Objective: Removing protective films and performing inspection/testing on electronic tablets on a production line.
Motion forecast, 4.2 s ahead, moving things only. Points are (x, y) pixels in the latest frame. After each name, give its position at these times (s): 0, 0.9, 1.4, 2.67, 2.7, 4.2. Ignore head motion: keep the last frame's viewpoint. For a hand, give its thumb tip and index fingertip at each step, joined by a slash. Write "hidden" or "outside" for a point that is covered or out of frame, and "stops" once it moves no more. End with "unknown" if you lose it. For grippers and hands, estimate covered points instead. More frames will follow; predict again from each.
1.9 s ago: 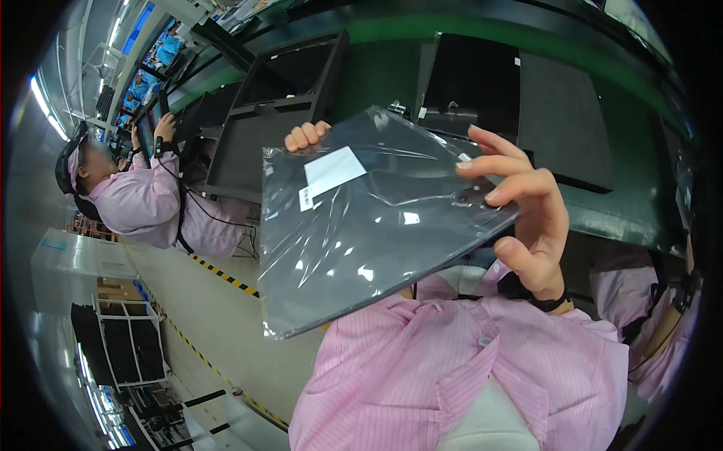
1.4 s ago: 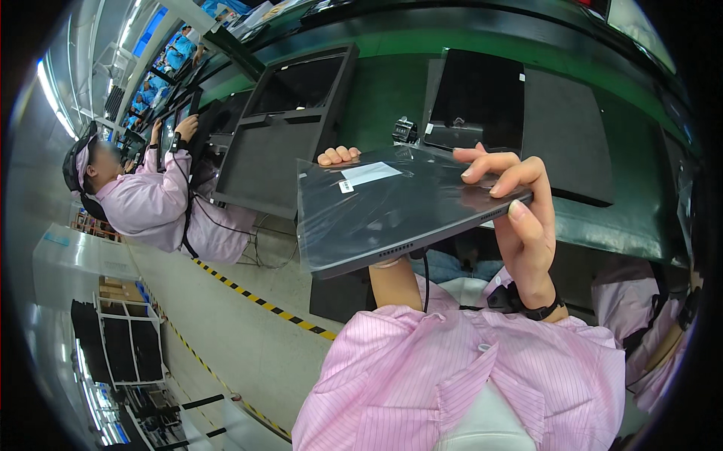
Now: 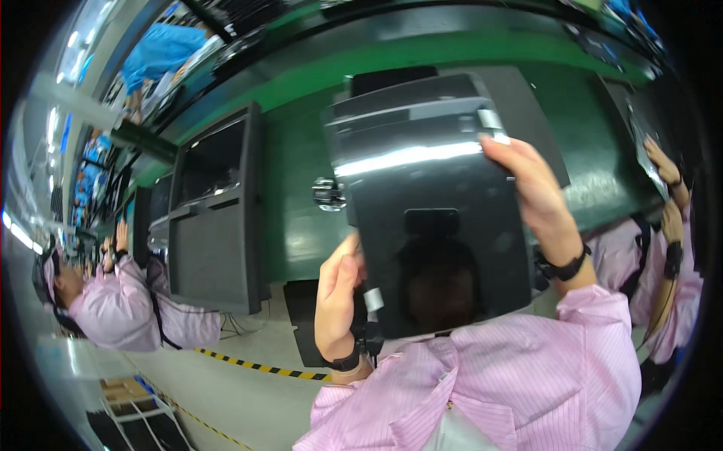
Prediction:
film-wrapped grey tablet: (429, 209) (507, 121) (482, 79) (315, 50) stops
film-wrapped black tablet: (390, 78) (390, 78) (381, 100) (251, 78) stops
flat black foam tray: (514, 118) (514, 118) (435, 100) (278, 72) stops
tablet with white setup screen: hidden (569, 29) (569, 29) (571, 41) (568, 41) (202, 222)
two-slot black foam tray: (212, 209) (212, 209) (212, 209) (212, 209) (212, 209) (196, 248)
left hand: (347, 256)/(356, 237) (321, 183)/(335, 186) (314, 193)/(328, 182) (325, 196)/(332, 192) (325, 196)/(332, 191) (205, 285)/(213, 272)
right hand: (488, 138)/(474, 147) (509, 208)/(505, 163) (491, 163)/(465, 127) (537, 47)/(557, 39) (538, 46)/(558, 40) (256, 164)/(231, 173)

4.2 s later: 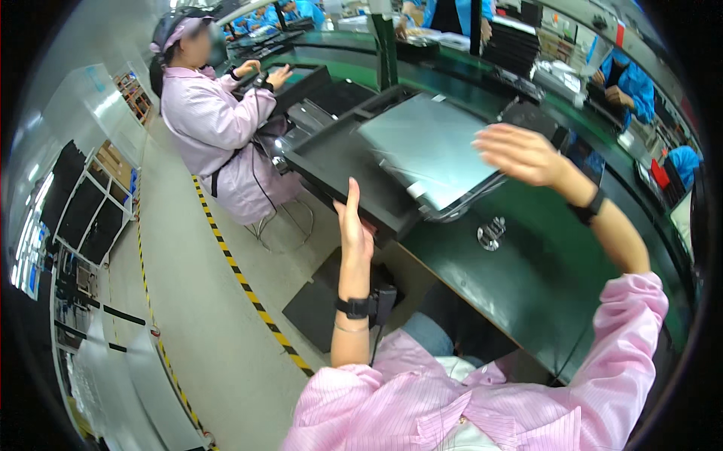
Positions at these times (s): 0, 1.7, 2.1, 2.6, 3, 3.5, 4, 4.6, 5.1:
tablet with white setup screen: (432, 150) (568, 280) (565, 271) (555, 269) (560, 269) (571, 274) (578, 271) stops
two-slot black foam tray: (356, 152) (606, 285) (544, 247) stops
left hand: (351, 182)/(349, 180) (541, 307)/(537, 269) (530, 293)/(536, 264) (512, 278)/(519, 269) (509, 279)/(515, 259) (539, 325)/(550, 293) (524, 316)/(535, 303) (526, 336)/(533, 278) (530, 333)/(537, 272)
right hand: (501, 165)/(488, 152) (651, 350)/(647, 359) (619, 359)/(624, 356) (569, 294)/(589, 287) (574, 276)/(568, 277) (578, 292)/(565, 282) (591, 295)/(580, 285) stops

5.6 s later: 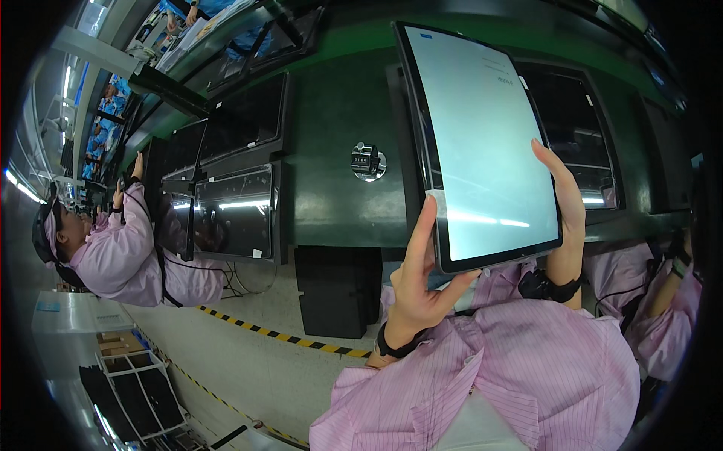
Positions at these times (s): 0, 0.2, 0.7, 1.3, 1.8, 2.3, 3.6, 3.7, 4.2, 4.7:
tablet with white setup screen: (482, 148) (481, 148) (482, 151) (484, 153) (482, 161) (481, 165) (478, 169) (477, 169) (479, 168) (466, 167)
left hand: (484, 272)/(423, 200) (473, 269)/(419, 199) (424, 259)/(418, 202) (425, 276)/(420, 213) (427, 300)/(445, 260) (425, 296)/(440, 257) (430, 285)/(450, 254) (431, 284)/(451, 254) (425, 276)/(446, 244) (407, 142)/(429, 133)
right hand: (536, 141)/(515, 139) (534, 141)/(513, 140) (541, 142)/(519, 135) (552, 149)/(537, 140) (560, 157)/(544, 143) (556, 159)/(538, 147) (541, 158)/(528, 155) (541, 157)/(530, 155) (540, 158)/(525, 151) (576, 116)/(559, 83)

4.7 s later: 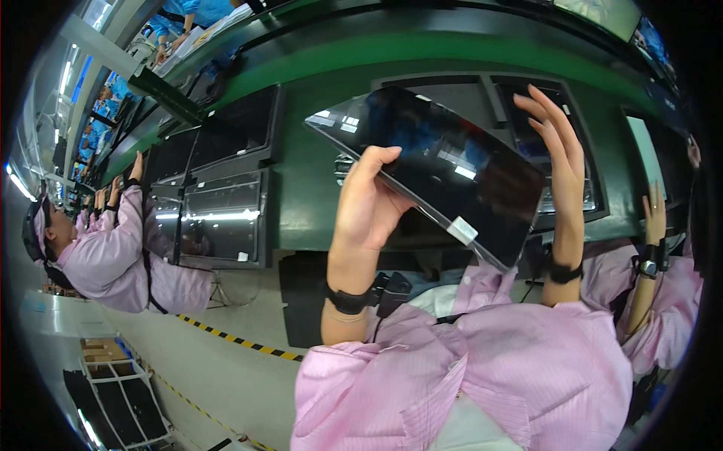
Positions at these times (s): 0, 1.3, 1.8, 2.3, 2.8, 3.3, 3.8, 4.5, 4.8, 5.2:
tablet with white setup screen: (441, 169) (448, 144) (448, 144) (448, 144) (448, 144) (449, 144) (447, 143) (471, 155) stops
left hand: (387, 147)/(408, 140) (423, 128)/(436, 133) (423, 128)/(438, 131) (417, 123)/(441, 127) (415, 121)/(440, 125) (415, 121)/(438, 125) (414, 124)/(435, 125) (479, 253)/(438, 136) (470, 263)/(444, 154) (462, 267)/(439, 152)
right hand: (548, 121)/(532, 92) (515, 203)/(504, 185) (515, 202)/(504, 184) (514, 201)/(503, 184) (513, 201)/(503, 186) (512, 201)/(501, 187) (510, 206)/(499, 186) (509, 153)/(488, 147) (511, 156)/(492, 149) unknown

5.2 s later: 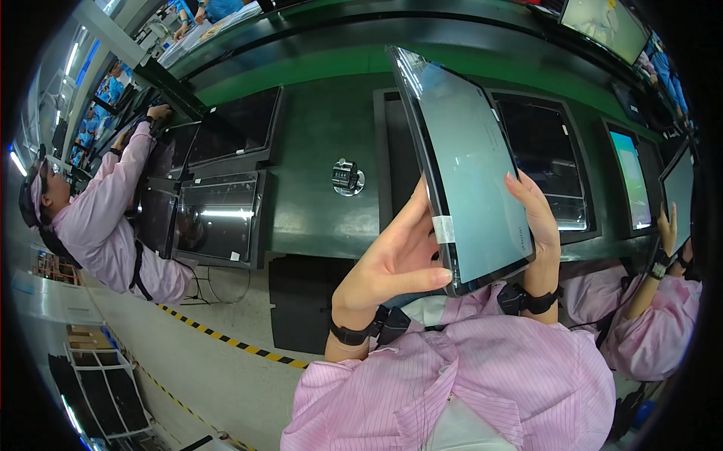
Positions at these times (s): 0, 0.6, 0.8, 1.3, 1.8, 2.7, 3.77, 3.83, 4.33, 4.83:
tablet with white setup screen: (465, 176) (465, 171) (463, 169) (476, 156) (455, 162) (435, 192) (435, 192) (435, 192) (449, 168) (452, 167)
left hand: (452, 281)/(436, 167) (449, 275)/(435, 161) (448, 269)/(434, 158) (224, 235)/(215, 218) (247, 255)/(239, 241) (246, 250)/(250, 249) (245, 249)/(251, 249) (242, 251)/(249, 251) (236, 253)/(248, 254) unknown

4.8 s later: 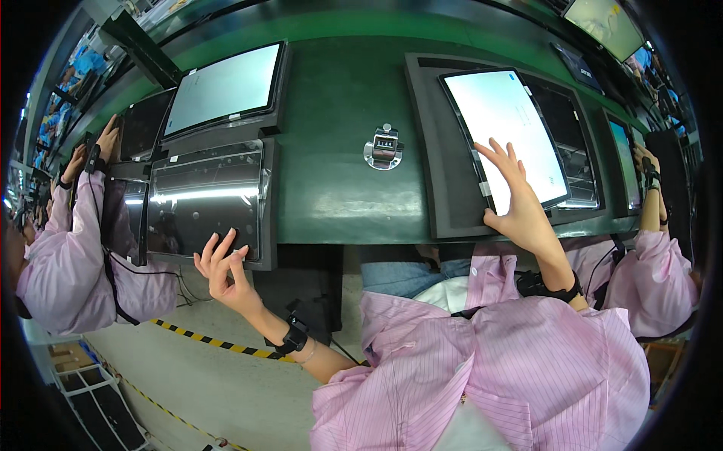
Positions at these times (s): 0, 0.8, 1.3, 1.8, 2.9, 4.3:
tablet with white setup screen: (506, 141) (514, 140) (532, 138) (533, 141) (531, 144) (525, 119)
right hand: (495, 213)/(480, 150) (544, 146)/(555, 145) (559, 139)/(557, 142) (561, 142)/(558, 143) (561, 142)/(561, 147) (553, 157)/(556, 159)

